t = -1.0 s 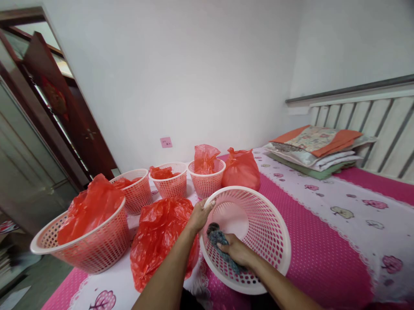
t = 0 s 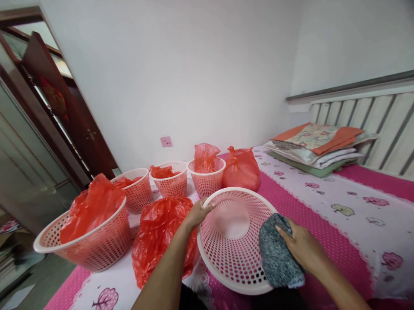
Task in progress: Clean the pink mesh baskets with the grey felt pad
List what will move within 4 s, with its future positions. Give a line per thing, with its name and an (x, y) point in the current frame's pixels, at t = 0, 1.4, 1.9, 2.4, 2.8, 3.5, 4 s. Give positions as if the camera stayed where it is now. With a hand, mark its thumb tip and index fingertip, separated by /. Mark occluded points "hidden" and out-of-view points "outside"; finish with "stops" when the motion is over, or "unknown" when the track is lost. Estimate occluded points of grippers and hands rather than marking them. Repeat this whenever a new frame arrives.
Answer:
grey felt pad: (279, 251) (296, 252) (327, 221) (262, 236) (226, 209) (221, 223) (216, 237)
left hand: (217, 203)/(218, 201) (208, 199)/(209, 202) (209, 194)/(213, 203) (208, 196)/(211, 204) (209, 195)/(211, 199) (213, 198)/(215, 207) (208, 195)/(211, 203)
right hand: (275, 223)/(274, 220) (293, 225)/(290, 232) (339, 210)/(347, 196) (264, 222)/(260, 215) (221, 204)/(221, 207) unknown

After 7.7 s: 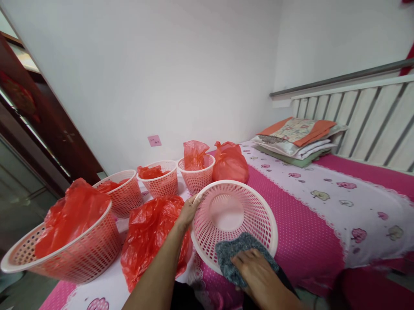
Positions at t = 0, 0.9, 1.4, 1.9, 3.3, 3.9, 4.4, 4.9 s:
pink mesh basket: (234, 226) (239, 225) (241, 224) (246, 233) (239, 223) (242, 226) (245, 232) (240, 229)
grey felt pad: (241, 256) (231, 235) (224, 200) hidden (229, 265) (241, 210) (231, 221) (221, 233)
left hand: (203, 194)/(207, 195) (207, 205)/(209, 199) (208, 205)/(211, 197) (216, 207)/(219, 199) (208, 195)/(212, 195) (212, 201)/(214, 194) (211, 213)/(218, 193) (207, 212)/(215, 196)
right hand: (244, 269)/(232, 264) (236, 236)/(228, 229) (220, 203)/(221, 202) unknown

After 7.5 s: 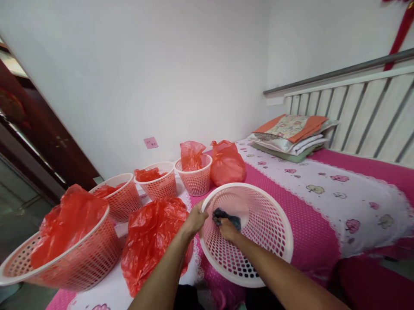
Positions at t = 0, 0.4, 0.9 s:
grey felt pad: (226, 220) (221, 234) (215, 249)
right hand: (210, 222)/(213, 225) (217, 232)/(214, 229) (211, 245)/(213, 248)

